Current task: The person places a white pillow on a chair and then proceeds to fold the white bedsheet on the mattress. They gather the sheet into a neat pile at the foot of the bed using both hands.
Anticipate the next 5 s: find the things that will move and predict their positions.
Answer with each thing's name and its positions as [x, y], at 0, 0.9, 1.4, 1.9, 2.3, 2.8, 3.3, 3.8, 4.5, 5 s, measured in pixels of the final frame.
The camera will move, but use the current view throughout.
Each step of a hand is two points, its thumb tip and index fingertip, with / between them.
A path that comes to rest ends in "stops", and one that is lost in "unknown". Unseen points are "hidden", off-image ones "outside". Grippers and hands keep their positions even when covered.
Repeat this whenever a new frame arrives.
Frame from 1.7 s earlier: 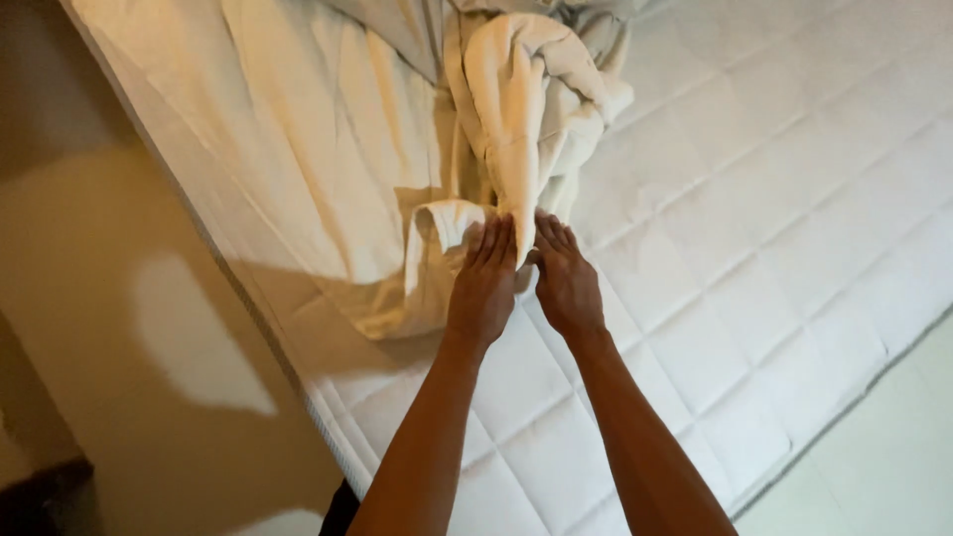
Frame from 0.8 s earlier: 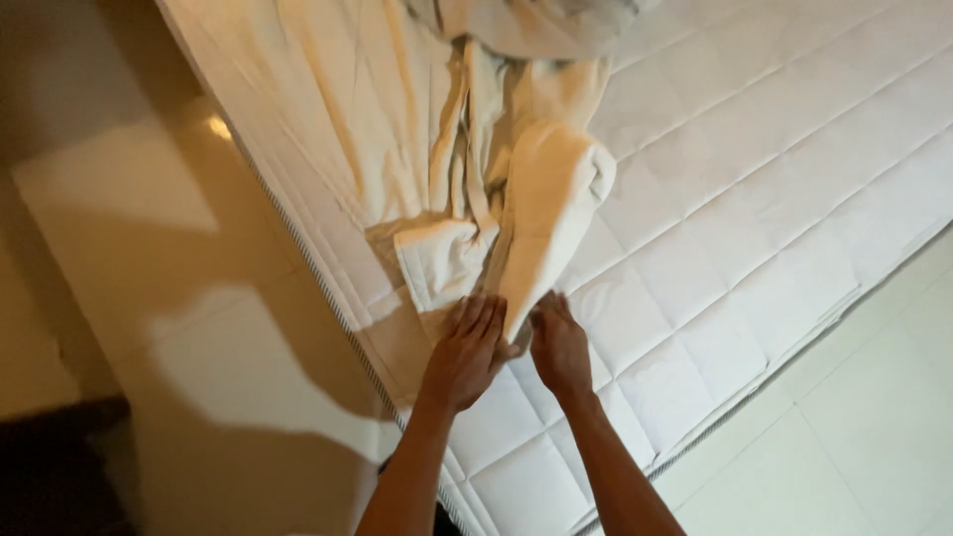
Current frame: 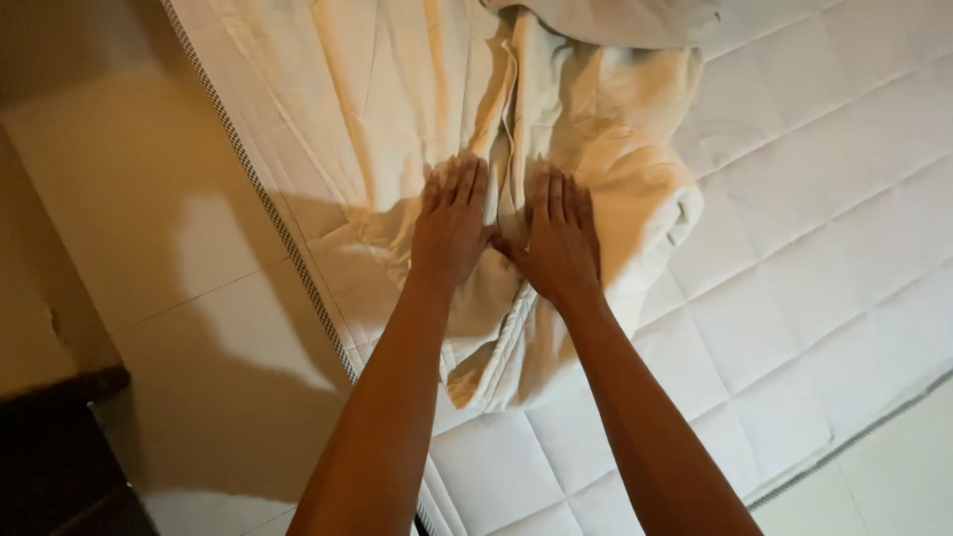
cream bedsheet: [469, 171] [454, 161] [451, 194] [443, 193] [416, 164] [416, 164] [416, 164] [416, 164] [416, 164] hidden
left hand: [486, 222]/[479, 159] [446, 210]/[445, 166] [430, 256]/[427, 216] [434, 268]/[425, 226] [493, 305]/[470, 245] [667, 377]/[628, 300] outside/[939, 352] outside outside outside
right hand: [490, 237]/[544, 168] [490, 225]/[515, 185] [485, 284]/[492, 260] [492, 312]/[515, 270] [537, 337]/[565, 287] [756, 450]/[804, 366] outside outside outside outside

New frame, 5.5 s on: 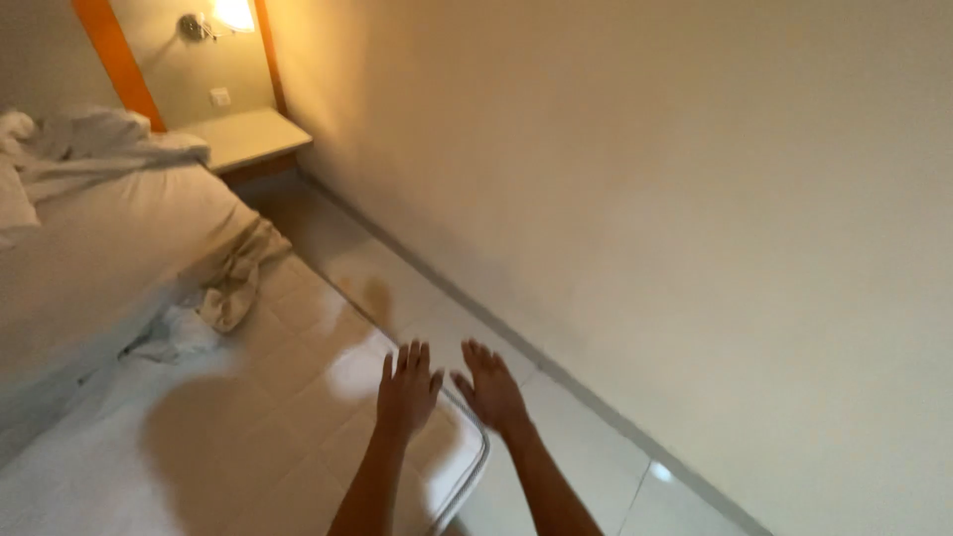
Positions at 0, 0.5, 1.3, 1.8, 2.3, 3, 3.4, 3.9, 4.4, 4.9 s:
greyish-white bedsheet: [119, 268] [119, 268] [119, 268] [119, 268] [119, 268] [174, 281] [179, 258] [165, 239] [144, 245] [168, 271]
left hand: [441, 372]/[424, 343] [476, 293]/[454, 273] [409, 283]/[381, 277] [328, 268]/[299, 265] [284, 318]/[253, 320] [247, 352]/[219, 345] [251, 318]/[223, 309] [164, 228]/[134, 210] [143, 210]/[101, 192] [175, 272]/[132, 269]
right hand: [453, 368]/[467, 336] [496, 295]/[495, 273] [434, 263]/[420, 241] [344, 249]/[326, 232] [288, 301]/[262, 290] [258, 335]/[225, 322] [268, 306]/[234, 293] [191, 214]/[154, 195] [155, 198]/[127, 176] [176, 248]/[149, 233]

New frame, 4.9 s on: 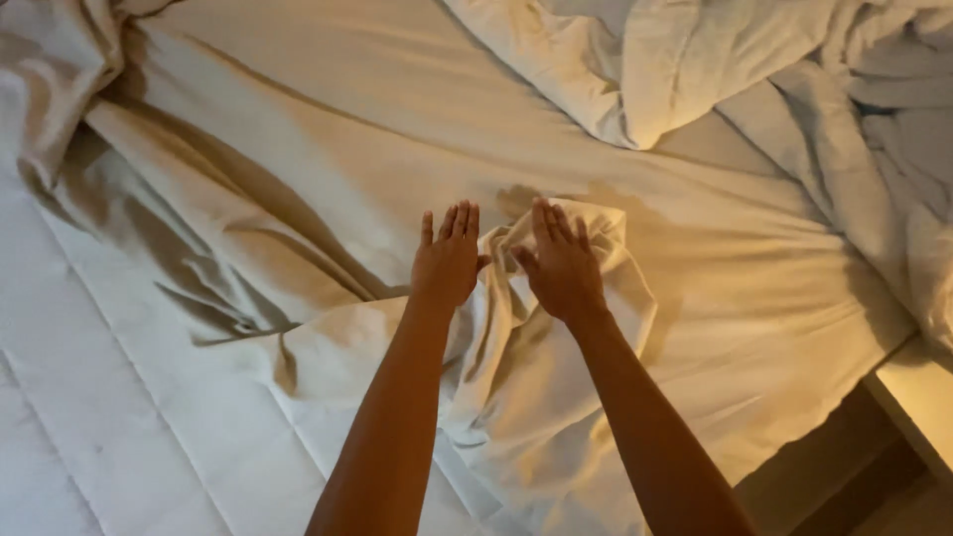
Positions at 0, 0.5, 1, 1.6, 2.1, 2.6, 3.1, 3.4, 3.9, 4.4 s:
cream bedsheet: hidden hidden hidden hidden hidden hidden [484, 339] [484, 327] [483, 361] [453, 425]
greyish-white bedsheet: [462, 253] [408, 297] [416, 283] [470, 225] [490, 234] [484, 219] [496, 214] [502, 218] [530, 231] [495, 261]
left hand: [488, 257]/[471, 202] [395, 397]/[389, 327] [390, 351]/[393, 314] [474, 172]/[484, 130] [498, 155]/[491, 97] [480, 275]/[490, 230] [470, 315]/[485, 277] [473, 316]/[483, 280] [462, 349]/[484, 317] [420, 438]/[439, 400]
right hand: [515, 251]/[539, 202] [387, 450]/[399, 342] [438, 365]/[420, 318] [531, 214]/[516, 153] [548, 177]/[560, 115] [491, 278]/[510, 221] [464, 373]/[504, 297] [489, 344]/[501, 297] [487, 385]/[496, 335] [450, 481]/[451, 427]

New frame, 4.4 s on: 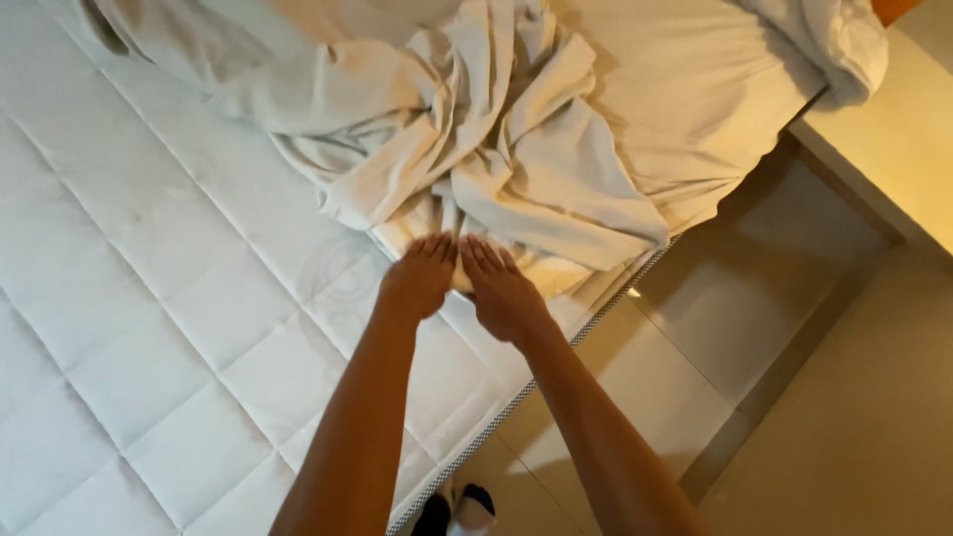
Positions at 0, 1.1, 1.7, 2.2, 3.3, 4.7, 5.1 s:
cream bedsheet: [469, 261] [451, 292] [429, 382] stops
greyish-white bedsheet: [491, 119] [491, 119] [491, 119] [443, 182] [439, 166] [424, 99] [686, 182]
left hand: [441, 278]/[452, 243] [415, 361]/[427, 324] [384, 375]/[350, 297] [365, 287]/[336, 219] [357, 232]/[352, 192] [407, 84]/[382, 20] [408, 167]/[391, 112]
right hand: [475, 291]/[468, 243] [441, 381]/[431, 333] [395, 385]/[420, 304] [369, 315]/[372, 229] [392, 225]/[377, 188] [405, 77]/[423, 25] [403, 163]/[417, 112]

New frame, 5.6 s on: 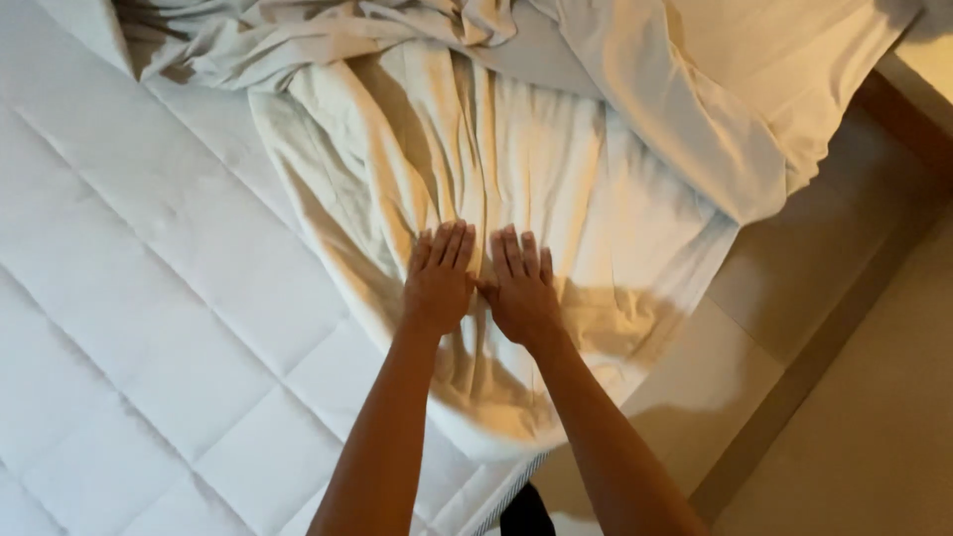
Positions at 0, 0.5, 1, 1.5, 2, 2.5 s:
cream bedsheet: [499, 238] [518, 227] [521, 208] [528, 222] [519, 259] [528, 274]
left hand: [475, 273]/[468, 226] [481, 352]/[482, 301] [471, 322]/[485, 290] [471, 363]/[485, 330] [459, 444]/[473, 398] [464, 518]/[486, 467]
right hand: [477, 281]/[499, 234] [474, 365]/[506, 311] [490, 376]/[505, 326] [512, 409]/[517, 358] [507, 482]/[508, 430] outside/[518, 506]

